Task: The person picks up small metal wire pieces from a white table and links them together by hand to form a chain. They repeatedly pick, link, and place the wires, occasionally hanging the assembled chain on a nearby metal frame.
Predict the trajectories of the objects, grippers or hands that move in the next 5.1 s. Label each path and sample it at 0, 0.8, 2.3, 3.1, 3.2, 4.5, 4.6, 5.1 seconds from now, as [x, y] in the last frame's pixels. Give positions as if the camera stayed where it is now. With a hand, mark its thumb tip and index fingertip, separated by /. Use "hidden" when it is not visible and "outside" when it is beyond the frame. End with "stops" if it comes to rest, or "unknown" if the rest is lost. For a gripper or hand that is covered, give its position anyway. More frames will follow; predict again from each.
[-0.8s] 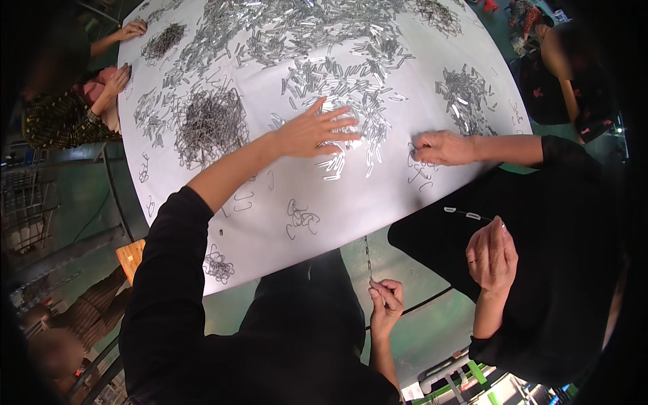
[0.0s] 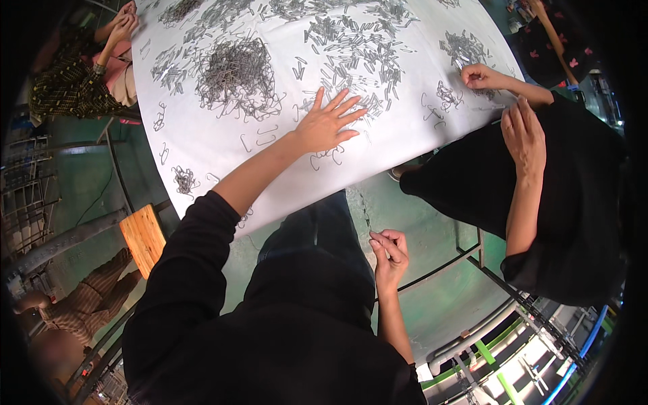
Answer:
linked metal wire chain: [366, 215] [335, 244] hidden [315, 256] [315, 255] [320, 239] [320, 242] [314, 244]
left hand: [355, 133]/[365, 110] [354, 178]/[360, 172] [316, 254]/[314, 251] [323, 257]/[326, 244] [324, 257]/[327, 244] [319, 223]/[323, 217] [320, 234]/[324, 227] [307, 243]/[309, 238]
right hand: [372, 242]/[372, 234] [340, 255]/[341, 246] [298, 109]/[304, 107] [335, 255]/[337, 253] [336, 253]/[338, 252] [323, 244]/[328, 241] [322, 245]/[327, 241] [325, 195]/[327, 190]

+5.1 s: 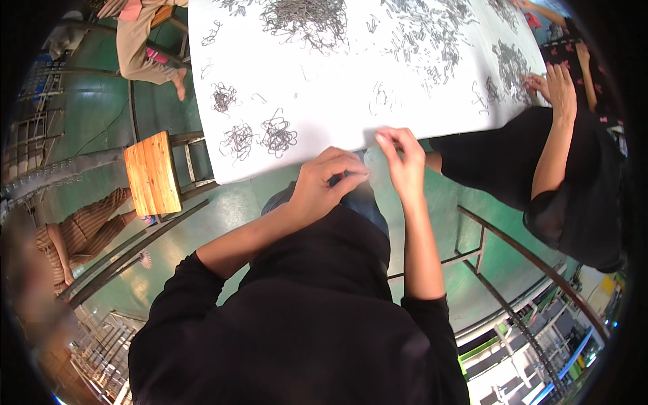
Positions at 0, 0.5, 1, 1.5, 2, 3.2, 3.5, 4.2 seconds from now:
linked metal wire chain: [367, 178] [369, 176] [372, 175] [381, 163] [381, 162] hidden hidden [385, 178]
dark C-shaped wire hook: [331, 68] [332, 69] [391, 165] [404, 172] hidden hidden hidden hidden
dark C-shaped wire hook: [305, 72] [305, 72] [305, 72] [305, 72] [305, 72] [305, 72] [307, 80] [400, 178]
left hand: [359, 176]/[364, 171] [357, 179]/[360, 172] [364, 176]/[372, 165] [368, 135]/[372, 122] [365, 58]/[361, 54] [351, 175]/[353, 169] [351, 174]/[354, 169] [379, 176]/[388, 170]
right hand: [381, 137]/[382, 133] [336, 66]/[340, 64] [393, 171]/[390, 167] [398, 174]/[402, 174] [388, 174]/[391, 173] [319, 75]/[326, 77] [307, 80]/[315, 77] [403, 178]/[402, 174]

